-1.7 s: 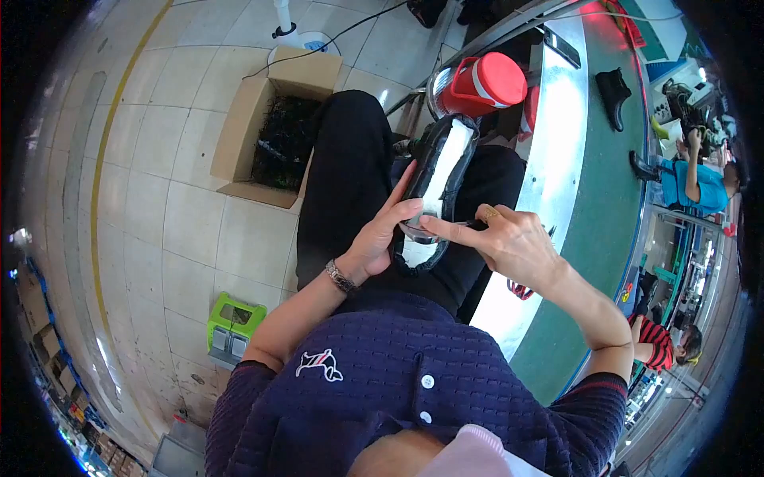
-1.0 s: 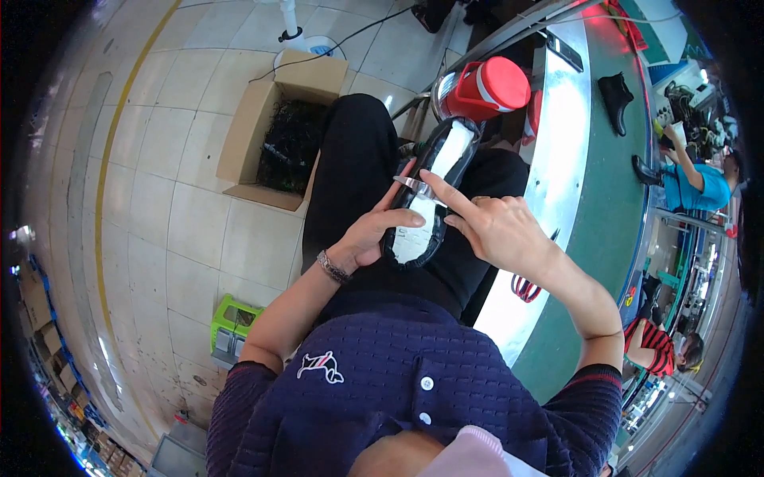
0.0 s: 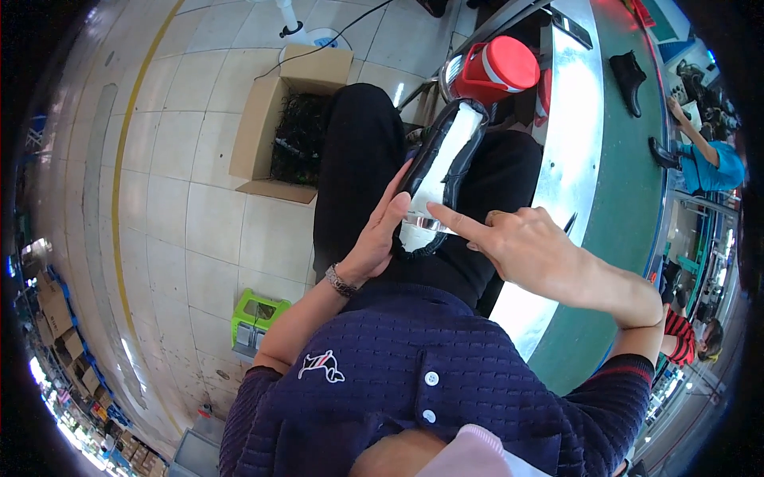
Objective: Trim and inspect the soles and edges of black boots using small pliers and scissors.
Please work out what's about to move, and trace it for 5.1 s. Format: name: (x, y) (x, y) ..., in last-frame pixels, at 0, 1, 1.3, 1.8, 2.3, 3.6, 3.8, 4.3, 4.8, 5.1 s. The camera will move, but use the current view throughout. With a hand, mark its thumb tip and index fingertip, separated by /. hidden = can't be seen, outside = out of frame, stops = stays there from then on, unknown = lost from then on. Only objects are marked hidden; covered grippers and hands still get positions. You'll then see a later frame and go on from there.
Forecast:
black ankle boot: (439, 176) (437, 176) (435, 180) (434, 174) (430, 176) (440, 181) (461, 161) (450, 219) (448, 221) (449, 212)
green-handled pliers: (442, 227) (409, 248) (442, 154) (467, 126) (482, 137) (548, 189) (526, 233) (486, 266) (481, 273) (481, 259)
left hand: (404, 195)/(411, 163) (418, 256)/(414, 234) (433, 208)/(411, 143) (445, 200)/(425, 128) (441, 202)/(420, 133) (463, 182)/(435, 137) (457, 234)/(444, 128) (443, 232)/(448, 164) (468, 188)/(458, 193) (468, 176)/(458, 188)
right hand: (488, 237)/(436, 208) (451, 251)/(397, 221) (466, 189)/(440, 130) (471, 154)/(449, 106) (491, 173)/(478, 111) (550, 188)/(525, 171) (517, 231)/(508, 224) (478, 256)/(461, 272) (466, 263)/(476, 304) (465, 254)/(478, 285)

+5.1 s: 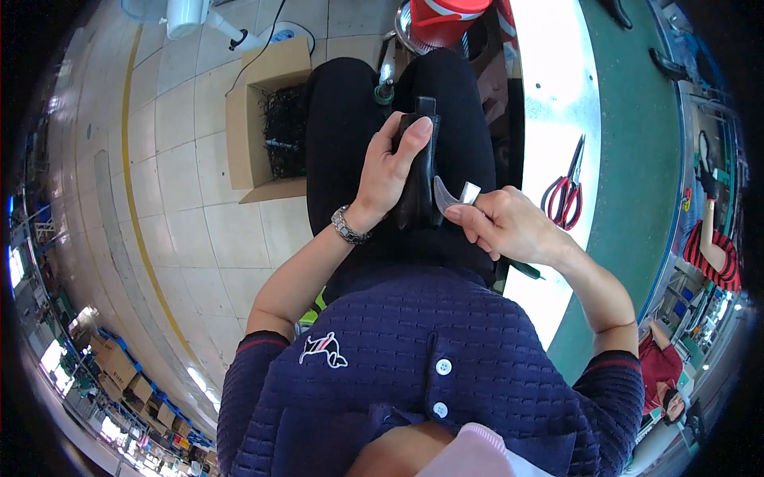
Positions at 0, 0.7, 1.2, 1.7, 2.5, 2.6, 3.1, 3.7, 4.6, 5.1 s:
black ankle boot: (419, 169) (440, 173) (441, 174) (428, 166) (467, 192) (467, 190) (434, 135) (451, 129) (645, 132) (637, 121)
green-handled pliers: (468, 215) (546, 158) stops
left hand: (425, 123)/(425, 139) (446, 161)/(435, 138) (449, 145)/(437, 131) (432, 145)/(422, 130) (367, 118)/(391, 103) (354, 114)/(376, 101) (397, 105)/(388, 48) (435, 73)/(409, 39) (332, 95)/(310, 75) (343, 93)/(322, 73)
right hand: (448, 213)/(477, 243) (472, 140)/(465, 117) (441, 115)/(443, 114) (442, 189)/(448, 137) (480, 231)/(487, 201) (476, 236)/(489, 197) (435, 226)/(469, 161) (444, 229)/(478, 162) (665, 137)/(673, 141) (611, 59)/(619, 55)

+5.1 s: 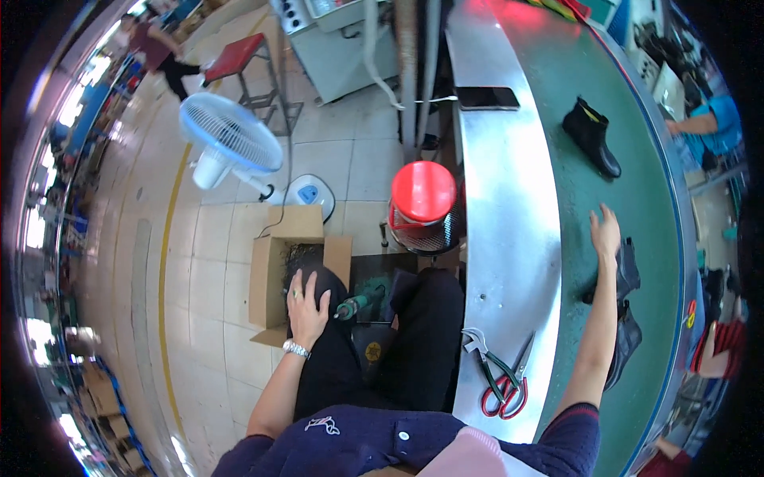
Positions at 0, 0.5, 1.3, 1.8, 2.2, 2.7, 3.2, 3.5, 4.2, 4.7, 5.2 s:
black ankle boot: (590, 136) (595, 140) (576, 174) (393, 364) (347, 361) (321, 358) (352, 360) (348, 353) (324, 367) (324, 369) (330, 365)
green-handled pliers: (489, 364) (489, 364) (489, 364) (489, 364) (492, 353) (496, 340) (449, 354) (409, 335) (362, 339) (375, 336) (384, 333)
thin black tie strip: hidden hidden hidden hidden hidden (313, 330) (352, 317) (349, 321) (338, 332) stops
left hand: (327, 293)/(313, 273) (325, 298)/(311, 278) (321, 288)/(309, 272) (384, 400)/(389, 307) (352, 406)/(337, 327) (307, 347)/(319, 329) (340, 340)/(344, 303) (323, 321)/(338, 289) (324, 307)/(328, 291) (323, 309)/(329, 292) (329, 307)/(335, 294)
right hand: (594, 214)/(603, 204) (574, 126)/(592, 113) (600, 169)/(601, 167) (442, 323)/(435, 307) (423, 341)/(425, 309) (492, 356)/(505, 336) (447, 360)/(443, 328) (406, 367)/(404, 324) (343, 354)/(356, 322) (352, 361)/(361, 319) (366, 363)/(365, 321)

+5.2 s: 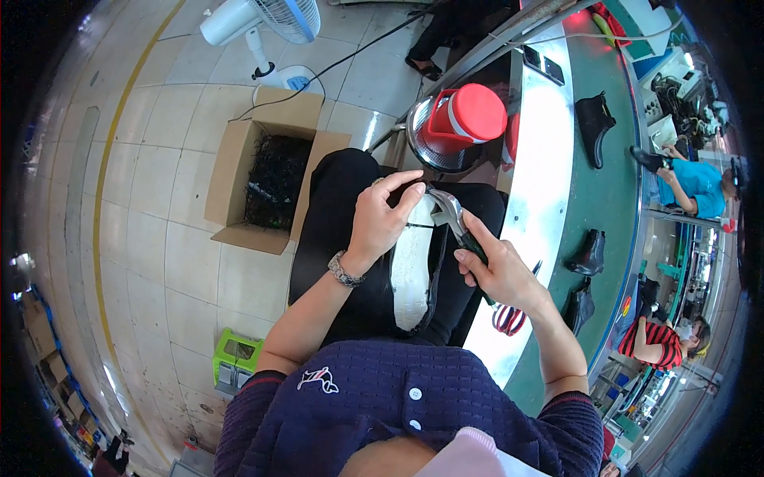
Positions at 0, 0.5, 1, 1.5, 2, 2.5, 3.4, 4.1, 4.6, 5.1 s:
black ankle boot: (414, 256) (409, 254) (412, 254) (410, 246) (403, 255) (400, 248) (400, 255) (397, 251) (413, 250) (452, 198)
green-handled pliers: (460, 229) (455, 197) (433, 198) (511, 234) (511, 234) (511, 234) (511, 234) (511, 234) (514, 223) (508, 258)
red-handled scissors: (514, 309) (514, 309) (514, 309) (515, 308) (515, 307) (513, 315) (457, 303) (510, 320) stops
thin black tie strip: (419, 225) (416, 222) (418, 220) (412, 215) (410, 226) (404, 215) (407, 219) (277, 154) hidden hidden
left hand: (418, 190)/(417, 178) (412, 195)/(413, 175) (411, 196)/(415, 171) (412, 195)/(418, 169) (405, 205)/(411, 179) (405, 192)/(410, 164) (403, 229)/(405, 210) (265, 161)/(257, 139) (424, 256)/(443, 222) (487, 196)/(486, 180)
right hand: (460, 256)/(458, 212) (458, 228)/(466, 171) (443, 228)/(449, 175) (513, 243)/(536, 229) (499, 299)/(511, 300) (505, 316)/(503, 313) (440, 308)/(429, 333) (503, 324)/(515, 324) (509, 225)/(530, 226) (518, 262)/(512, 248)

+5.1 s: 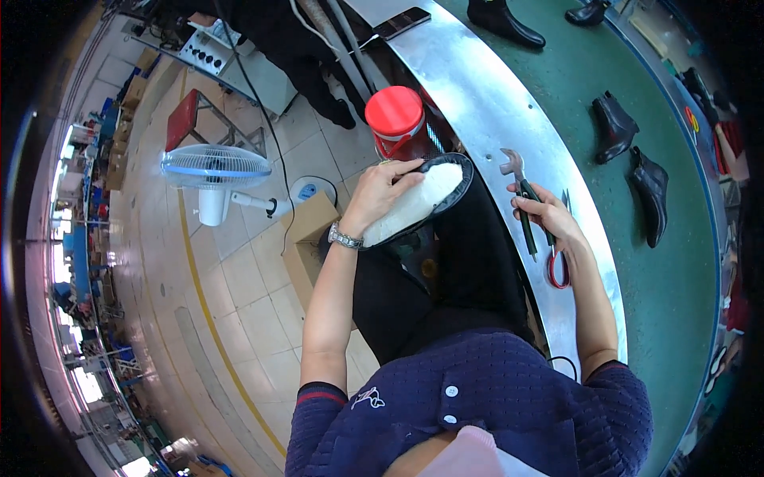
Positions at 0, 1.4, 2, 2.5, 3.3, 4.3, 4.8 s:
green-handled pliers: (525, 196) (463, 195) (454, 163) (455, 149) (471, 164) (435, 158) (421, 171)
left hand: (422, 179)/(420, 165) (435, 223)/(415, 186) (436, 214)/(415, 181) (437, 209)/(415, 178) (415, 198)/(399, 178) (414, 206)/(399, 185) (399, 224)/(368, 195)
right hand: (517, 198)/(508, 189) (481, 210)/(457, 176) (453, 175)/(441, 140) (450, 179)/(440, 139) (458, 191)/(445, 154) (433, 195)/(408, 156) (415, 208)/(392, 169)

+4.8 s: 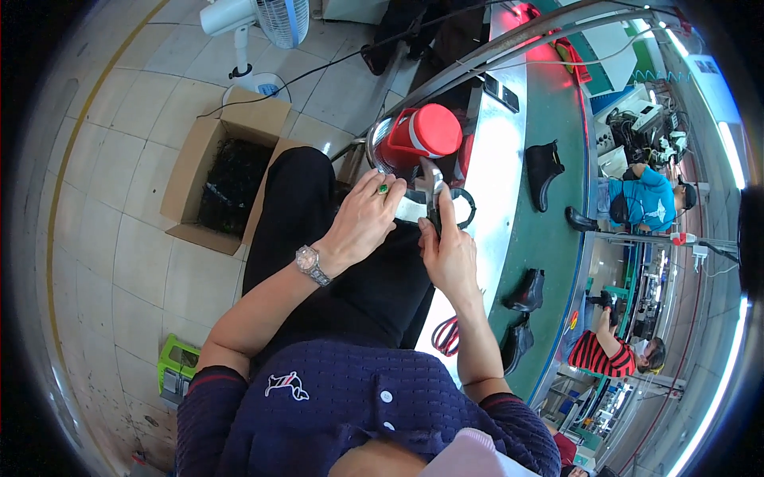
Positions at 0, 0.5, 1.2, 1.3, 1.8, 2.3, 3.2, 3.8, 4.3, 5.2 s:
black ankle boot: (418, 206) (408, 216) (361, 244) (362, 244) (365, 246) (359, 248) (361, 244) stops
green-handled pliers: (433, 200) (454, 203) (369, 259) (368, 261) (383, 271) (389, 205) (379, 228) (378, 246) (372, 284) (361, 266)
left hand: (389, 222)/(404, 181) (386, 236)/(399, 169) (338, 253)/(330, 241) (338, 257)/(326, 241) (358, 225)/(360, 204) (368, 231)/(360, 199) (366, 248)/(358, 205) (347, 236)/(353, 209) (332, 241)/(348, 222) (355, 277)/(344, 216)
right hand: (421, 226)/(440, 185) (451, 221)/(461, 192) (395, 287)/(373, 244) (394, 287)/(368, 243) (390, 294)/(375, 251) (404, 224)/(385, 179) (393, 246)/(377, 201) (394, 269)/(376, 223) (409, 285)/(356, 276) (378, 279)/(351, 239)

